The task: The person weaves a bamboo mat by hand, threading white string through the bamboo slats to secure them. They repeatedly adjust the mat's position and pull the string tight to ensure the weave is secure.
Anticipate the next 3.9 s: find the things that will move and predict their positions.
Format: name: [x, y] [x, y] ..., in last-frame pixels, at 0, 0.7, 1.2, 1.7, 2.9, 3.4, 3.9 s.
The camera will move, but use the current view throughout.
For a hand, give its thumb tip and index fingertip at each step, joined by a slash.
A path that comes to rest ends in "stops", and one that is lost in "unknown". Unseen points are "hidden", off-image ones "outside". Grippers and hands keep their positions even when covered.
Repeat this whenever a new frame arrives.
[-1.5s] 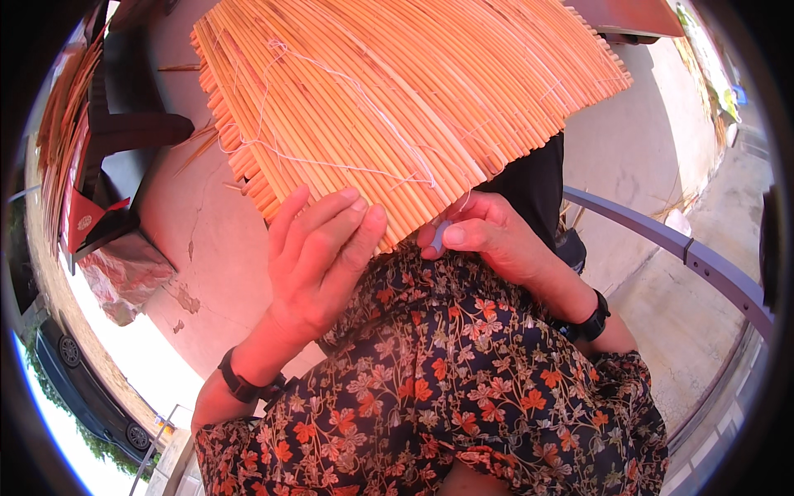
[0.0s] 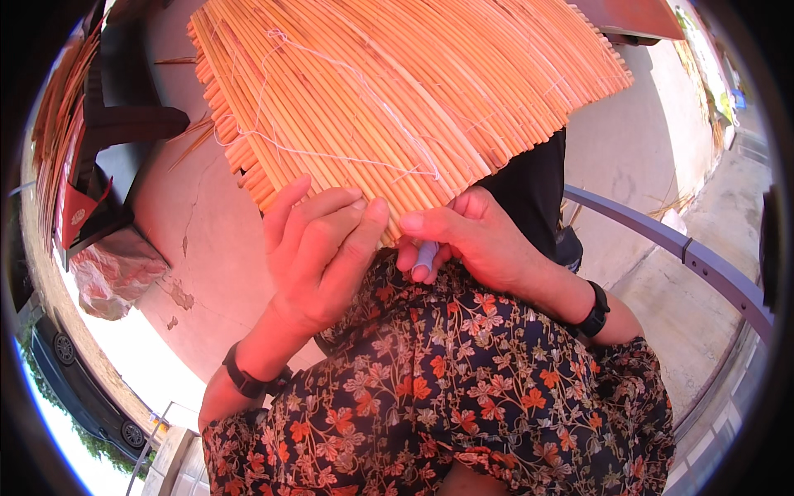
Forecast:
bamboo slat mat: [391, 89] [392, 95] [395, 87] [399, 84] outside [438, 5] [440, 19]
white string: [432, 174] [446, 174] [442, 182] [430, 180] outside [412, 122] [435, 145]
small lavender hand tool: [426, 257] [409, 264] [405, 268] [407, 272] hidden hidden hidden
left hand: [362, 236]/[375, 201] [363, 225]/[375, 182] [370, 234]/[383, 183] [378, 233]/[400, 190] [266, 171]/[234, 70] [346, 201]/[371, 149] [380, 214]/[394, 166]
right hand: [402, 217]/[396, 246] [393, 209]/[382, 244] [392, 219]/[382, 252] [405, 248]/[388, 262] [375, 128]/[335, 79] [411, 182]/[392, 154] [428, 188]/[424, 173]

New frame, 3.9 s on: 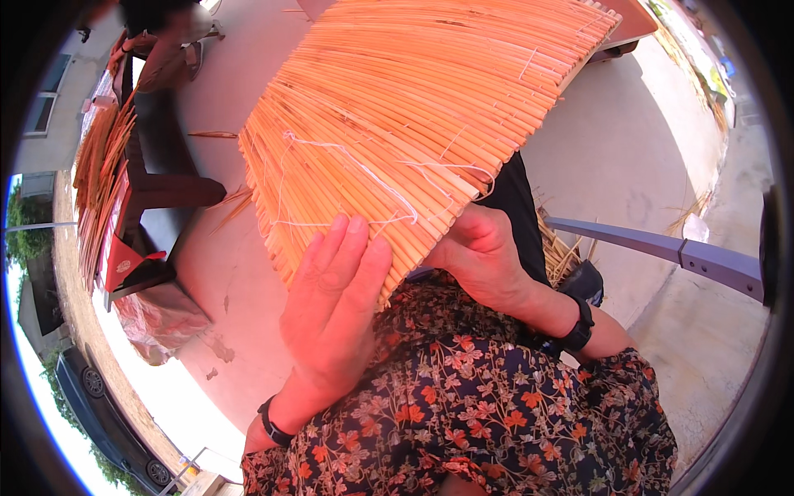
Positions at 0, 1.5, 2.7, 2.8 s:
bamboo slat mat: [397, 112] [413, 65] [335, 86] [335, 86]
white string: [413, 216] [386, 196] [402, 217] [410, 213]
small lavender hand tool: hidden hidden [469, 213] [486, 199]
left hand: [373, 276]/[377, 239] [352, 268]/[369, 227] [315, 247]/[305, 194] [313, 246]/[303, 191]
right hand: [411, 252]/[408, 240] [389, 252]/[381, 218] [454, 245]/[458, 245] [477, 231]/[479, 231]

